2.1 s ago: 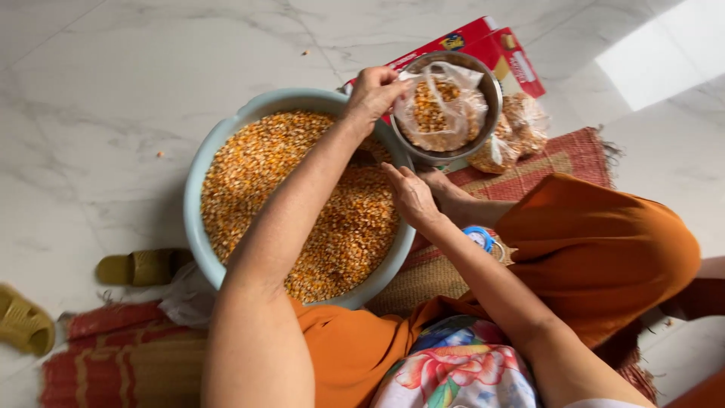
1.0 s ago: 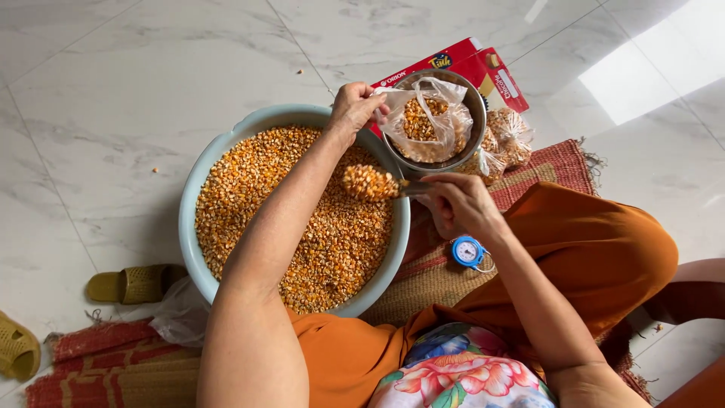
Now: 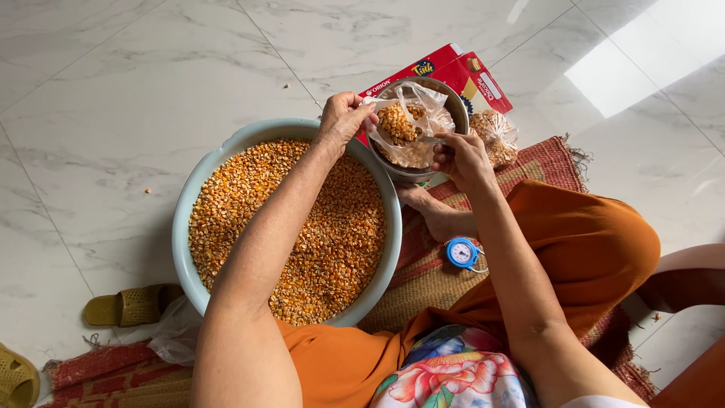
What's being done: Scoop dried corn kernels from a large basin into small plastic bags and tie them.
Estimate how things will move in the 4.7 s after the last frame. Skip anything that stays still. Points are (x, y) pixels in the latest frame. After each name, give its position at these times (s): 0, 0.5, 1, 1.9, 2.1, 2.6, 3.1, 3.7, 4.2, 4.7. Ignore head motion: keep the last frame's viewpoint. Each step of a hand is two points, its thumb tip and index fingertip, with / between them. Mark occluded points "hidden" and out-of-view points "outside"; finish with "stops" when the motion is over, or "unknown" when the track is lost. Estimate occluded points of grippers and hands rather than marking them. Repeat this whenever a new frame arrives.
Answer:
metal spoon: (415, 133) (418, 134) (381, 199) (347, 218) (349, 218) (403, 182) (425, 132) (419, 125) (416, 120) (397, 193)
right hand: (446, 134)/(436, 135) (455, 147)/(441, 143) (436, 188)/(421, 188) (381, 208)/(373, 208) (384, 206)/(374, 206) (456, 173)/(442, 172) (468, 128)/(454, 125) (455, 117)/(447, 112) (445, 120)/(439, 111) (438, 179)/(430, 175)

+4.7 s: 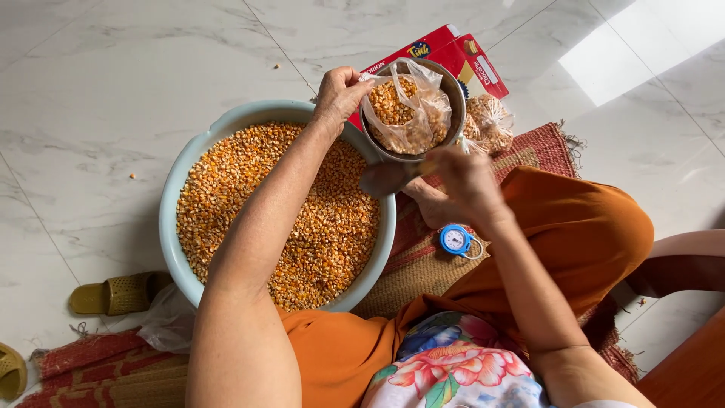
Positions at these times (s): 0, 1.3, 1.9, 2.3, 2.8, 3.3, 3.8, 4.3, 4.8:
metal spoon: (399, 176) (355, 261) stops
clear plastic bag of corn: (406, 109) (399, 108) (415, 116) (392, 122) (256, 242) (276, 262) (287, 268) (281, 271) (296, 258)
left hand: (372, 83)/(367, 88) (373, 78)/(370, 85) (393, 63)/(392, 68) (347, 94)/(348, 94) (223, 258)/(222, 262) (282, 253)/(278, 238) (262, 242)/(274, 241) (274, 255)/(268, 254) (291, 255)/(284, 256)
right hand: (439, 165)/(430, 160) (412, 90)/(420, 81) (486, 70)/(503, 50) (470, 83)/(485, 50) (284, 178)/(274, 157) (250, 270)/(231, 257) (275, 240)/(268, 234) (273, 255)/(267, 253) (277, 249)/(260, 242)

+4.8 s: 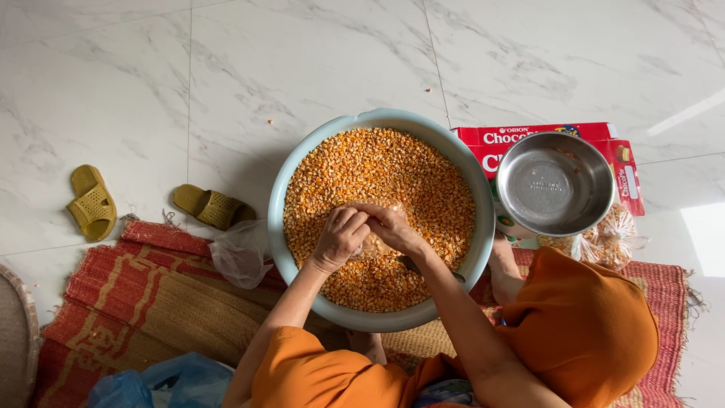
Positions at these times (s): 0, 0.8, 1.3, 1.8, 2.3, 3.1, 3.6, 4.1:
left hand: (369, 231)/(365, 227) (344, 241)/(345, 246) (371, 219)/(371, 215) (369, 228)/(366, 227) (367, 224)/(370, 226) (370, 233)/(367, 232) (362, 222)/(359, 218) (357, 231)/(357, 231)
right hand: (364, 219)/(353, 207) (404, 202)/(403, 202) (363, 237)/(364, 237) (367, 220)/(368, 221) (370, 213)/(365, 210) (366, 223)/(362, 223) (369, 223)/(364, 223) (369, 221)/(369, 220)

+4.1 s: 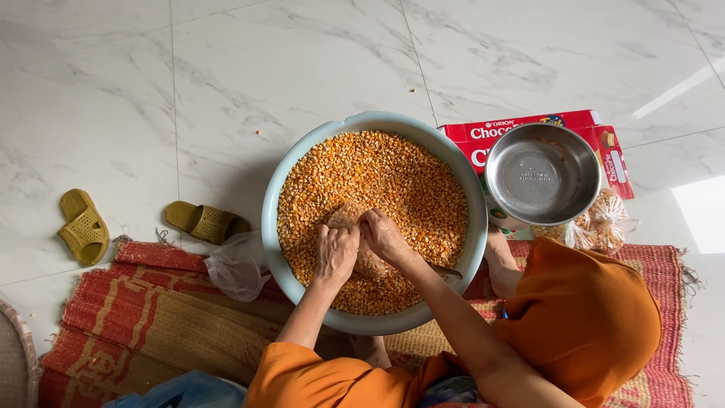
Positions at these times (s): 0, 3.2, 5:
clear plastic bag of corn: (362, 241) (614, 210) (614, 210)
right hand: (361, 223)/(362, 222) (431, 229)/(437, 213) (560, 160)/(562, 154)

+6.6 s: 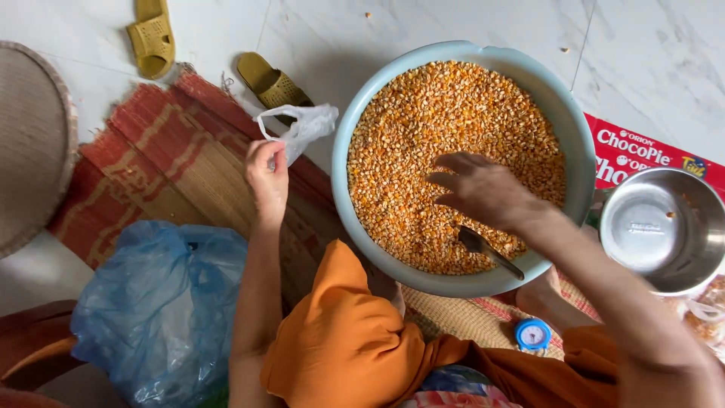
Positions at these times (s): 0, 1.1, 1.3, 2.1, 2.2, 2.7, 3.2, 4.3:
metal spoon: (488, 250) (488, 250) (488, 250) (488, 250) (488, 250) (488, 250) (472, 231) (476, 149)
thin clear plastic bag: (297, 128) (408, 141) (423, 167) (409, 189) (408, 188) (407, 197) (413, 189) (426, 186)
left hand: (287, 152)/(285, 146) (407, 153)/(410, 149) (409, 169)/(415, 169) (383, 181)/(372, 170) (385, 176)/(377, 164) (373, 196)/(381, 181) (386, 197)/(393, 157) (393, 182)/(402, 154)
right hand: (436, 202)/(427, 178) (433, 176)/(429, 168) (401, 173)/(402, 161) (413, 204)/(414, 182) (408, 194)/(401, 181) (420, 199)/(415, 195) (480, 240)/(495, 241) (486, 148)/(475, 143)

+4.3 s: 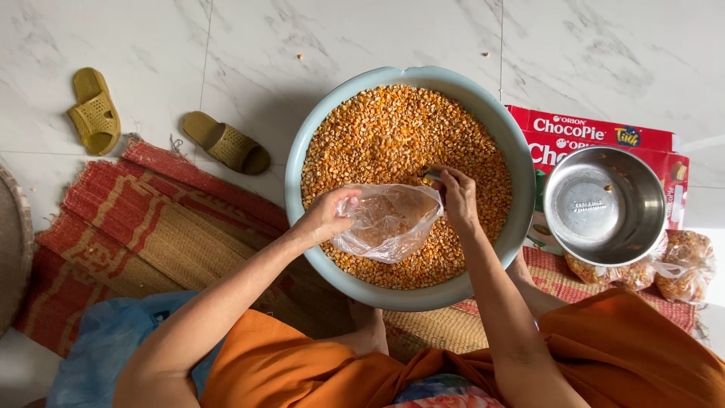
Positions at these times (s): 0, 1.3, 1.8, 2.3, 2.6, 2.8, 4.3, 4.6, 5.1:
metal spoon: (432, 176) (395, 220) (424, 210) (461, 145) (429, 139) (421, 172) (389, 220) (411, 214) (411, 193)
thin clear plastic bag: (387, 221) (381, 215) (392, 207) (396, 216) (397, 220) (393, 219) (381, 219) (387, 216) (388, 215)
left hand: (352, 224)/(358, 193) (349, 224)/(351, 177) (351, 224)/(360, 197) (358, 226)/(361, 189) (364, 232)/(365, 191) (363, 232)/(363, 189) (351, 227)/(354, 183) stops
right hand: (443, 171)/(433, 167) (423, 212)/(413, 210) (453, 215)/(447, 201) (488, 163)/(482, 154) (457, 159)/(453, 150) (437, 166)/(429, 161) (417, 212)/(407, 210) (445, 216)/(437, 208) (459, 214)/(447, 198)

